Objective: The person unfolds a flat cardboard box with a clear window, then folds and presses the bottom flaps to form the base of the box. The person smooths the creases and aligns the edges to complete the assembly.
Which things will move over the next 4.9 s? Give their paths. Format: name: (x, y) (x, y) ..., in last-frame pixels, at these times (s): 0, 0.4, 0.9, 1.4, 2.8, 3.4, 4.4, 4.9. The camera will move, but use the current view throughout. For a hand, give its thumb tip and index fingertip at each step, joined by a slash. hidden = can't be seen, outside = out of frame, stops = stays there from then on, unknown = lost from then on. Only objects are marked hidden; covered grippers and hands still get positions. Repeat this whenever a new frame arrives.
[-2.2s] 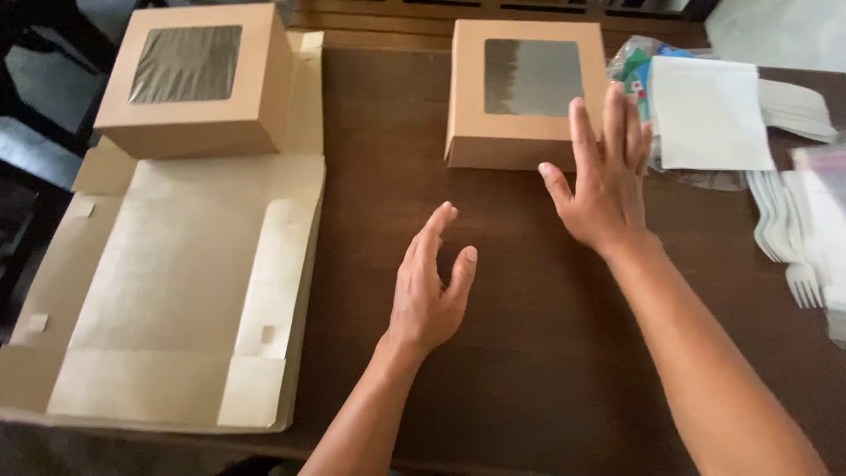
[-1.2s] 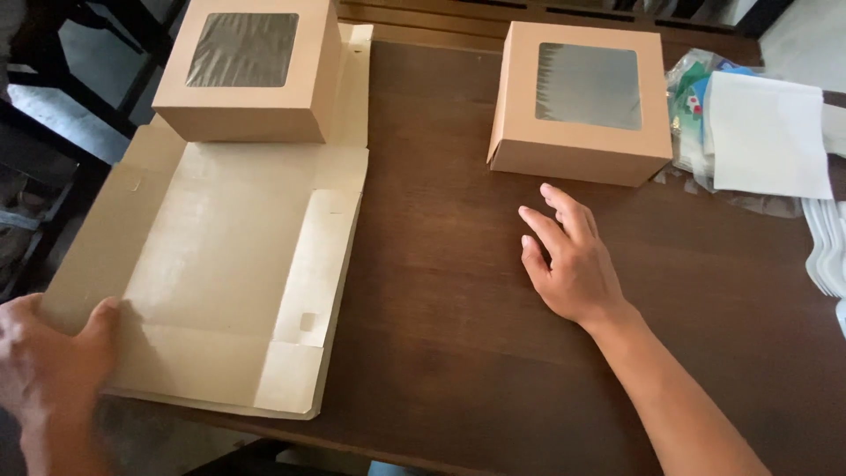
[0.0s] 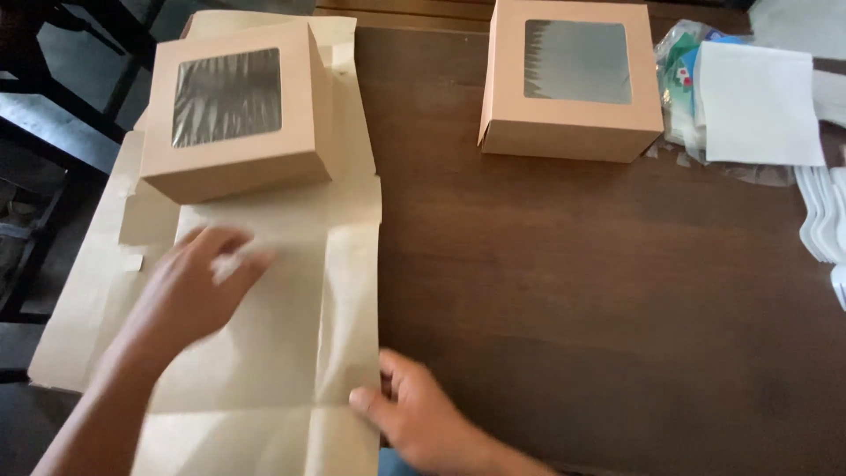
flat cardboard box blank with window: (251, 271) (281, 276) (295, 300) (340, 315) (554, 356) (564, 345) stops
assembled brown window box: (238, 112) (261, 95) (252, 81) (243, 71) (330, 90) stops
assembled brown window box: (570, 82) (570, 82) (570, 82) (570, 82) (570, 82) (570, 82) (463, 52) (166, 47)
left hand: (265, 258)/(248, 243) (294, 176)/(271, 197) (275, 149)/(208, 154) (304, 137)/(216, 83) (318, 276)/(300, 254) (445, 190)/(425, 133) (363, 38)/(354, 38) (144, 120)/(109, 89)
right hand: (352, 396)/(345, 382) (372, 419)/(356, 409) (394, 455)/(370, 432) (467, 460)/(446, 430) (762, 318)/(734, 278) (731, 257)/(733, 221) (563, 145)/(555, 114) (591, 259)/(586, 235)

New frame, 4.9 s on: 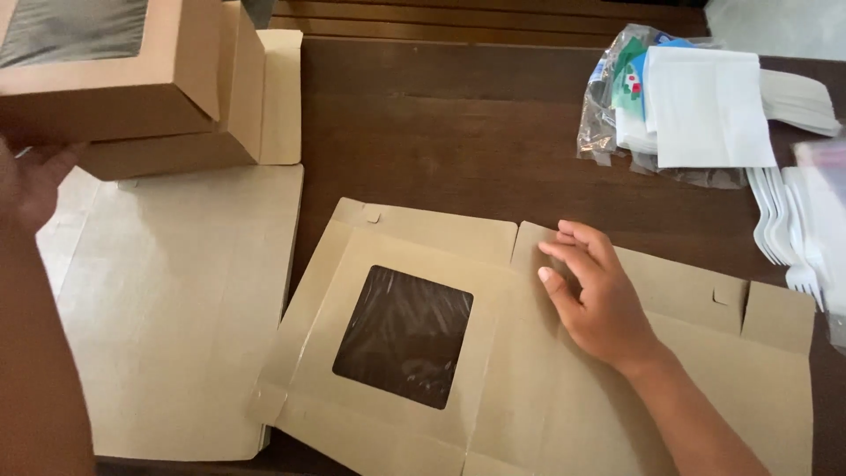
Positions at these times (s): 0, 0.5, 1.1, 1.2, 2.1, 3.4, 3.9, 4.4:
flat cardboard box blank with window: (535, 364) (535, 364) (535, 364) (535, 364) (535, 364) (513, 346) (496, 337) (492, 337)
assembled brown window box: (99, 63) (113, 61) (117, 64) (118, 65) (211, 117) stops
left hand: (78, 143)/(36, 111) (23, 95)/(33, 92) (27, 106)/(39, 101) (29, 111)/(43, 104) (339, 261)/(317, 189) (354, 281)/(308, 237) (341, 279)/(303, 234) (325, 258)/(300, 228)

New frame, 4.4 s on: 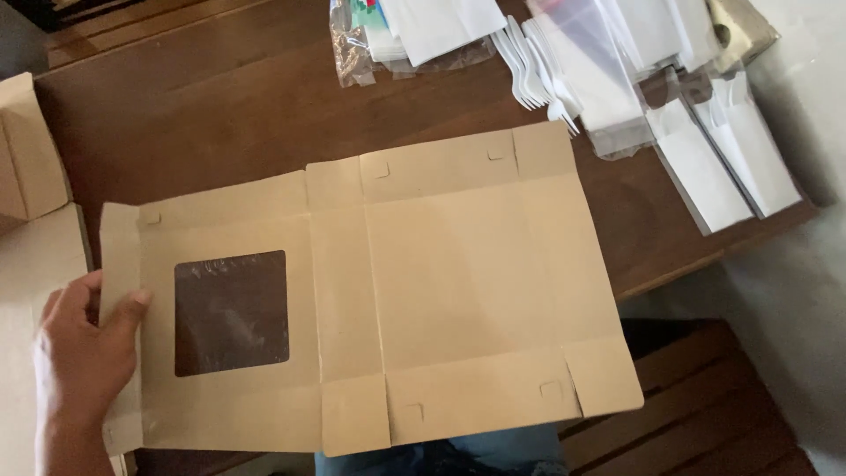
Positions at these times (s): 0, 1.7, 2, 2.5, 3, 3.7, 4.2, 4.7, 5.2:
flat cardboard box blank with window: (364, 294) (289, 220) (266, 197) (227, 202) (230, 194) (223, 194) (224, 200) (241, 201) (243, 203)
plastic pack of white napkins: (414, 33) (414, 33) (414, 33) (414, 33) (414, 33) (424, 4) (416, 28) stops
left hand: (141, 295)/(106, 278) (335, 462)/(328, 371) (326, 421)/(312, 336) (294, 404)/(281, 337) (312, 392)/(284, 334) (305, 393)/(280, 335) (303, 394)/(281, 335) (284, 405)/(267, 345) (245, 402)/(236, 356)

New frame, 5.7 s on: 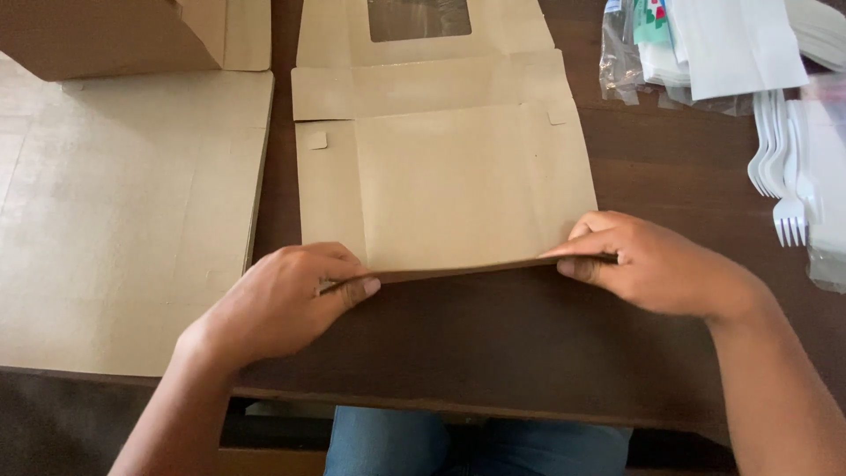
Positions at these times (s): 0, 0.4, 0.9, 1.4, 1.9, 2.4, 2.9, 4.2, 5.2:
flat cardboard box blank with window: (436, 132) (435, 132) (435, 131) (436, 128) (436, 125) (435, 125) (443, 122) (442, 116) (435, 121)
left hand: (376, 283)/(371, 296) (369, 257)/(319, 287) (372, 250)/(322, 264) (371, 251)/(345, 235) (372, 275)/(441, 234) (424, 290)/(471, 248) (460, 317)/(476, 248) (403, 312)/(398, 269) (345, 276)/(357, 266)
right hand: (563, 270)/(546, 271) (549, 243)/(568, 261) (542, 236)/(604, 229) (540, 238)/(573, 223) (546, 243)/(573, 171) (547, 243)/(570, 178) (508, 273)/(497, 250) (538, 268)/(517, 259) (422, 300)/(428, 272)

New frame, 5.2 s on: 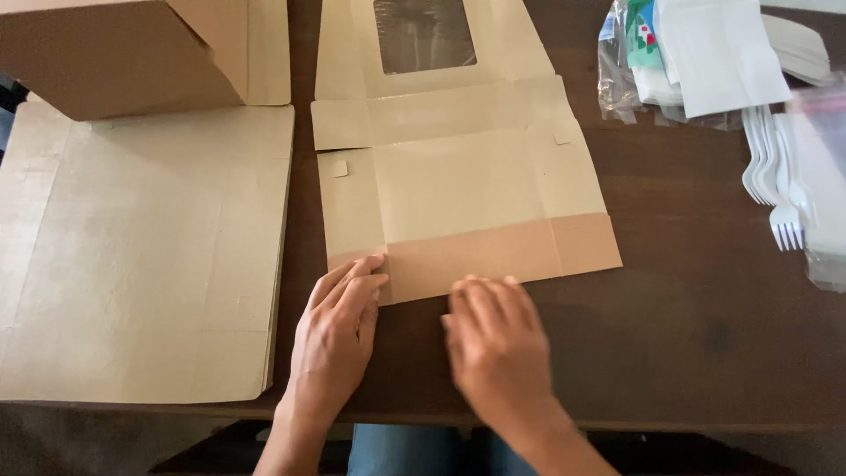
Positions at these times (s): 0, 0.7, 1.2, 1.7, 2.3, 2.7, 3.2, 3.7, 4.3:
left hand: (370, 296)/(382, 286) (372, 293)/(386, 276) (376, 292)/(388, 276) (366, 301)/(396, 267) (365, 292)/(388, 263) (366, 293)/(389, 262) (370, 292)/(391, 261) (371, 294)/(391, 260) (398, 297)/(411, 262)
right hand: (447, 316)/(451, 288) (453, 315)/(445, 283) (539, 302)/(536, 271) (531, 300)/(528, 272) (416, 331)/(409, 295) (419, 338)/(409, 300) (421, 342)/(411, 308) (425, 340)/(414, 304) (528, 313)/(522, 275)

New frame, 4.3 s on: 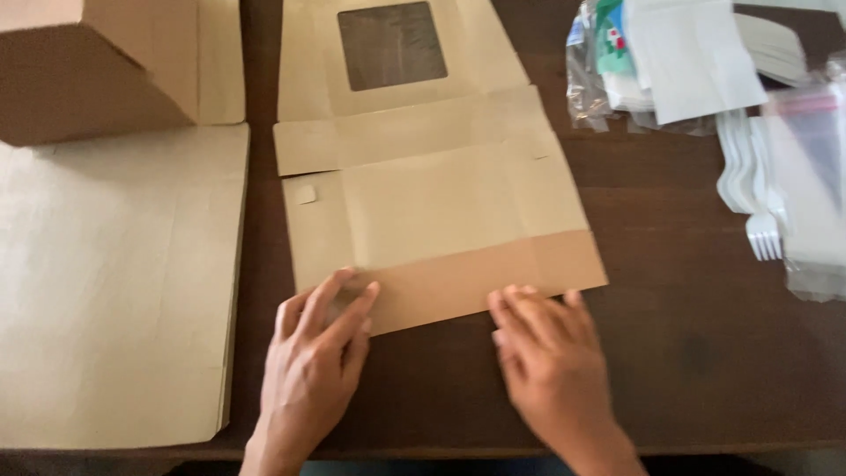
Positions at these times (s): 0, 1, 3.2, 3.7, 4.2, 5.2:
left hand: (360, 326)/(373, 289) (379, 334)/(393, 304) (376, 329)/(391, 305) (377, 331)/(392, 306) (364, 331)/(387, 307) (370, 328)/(392, 303)

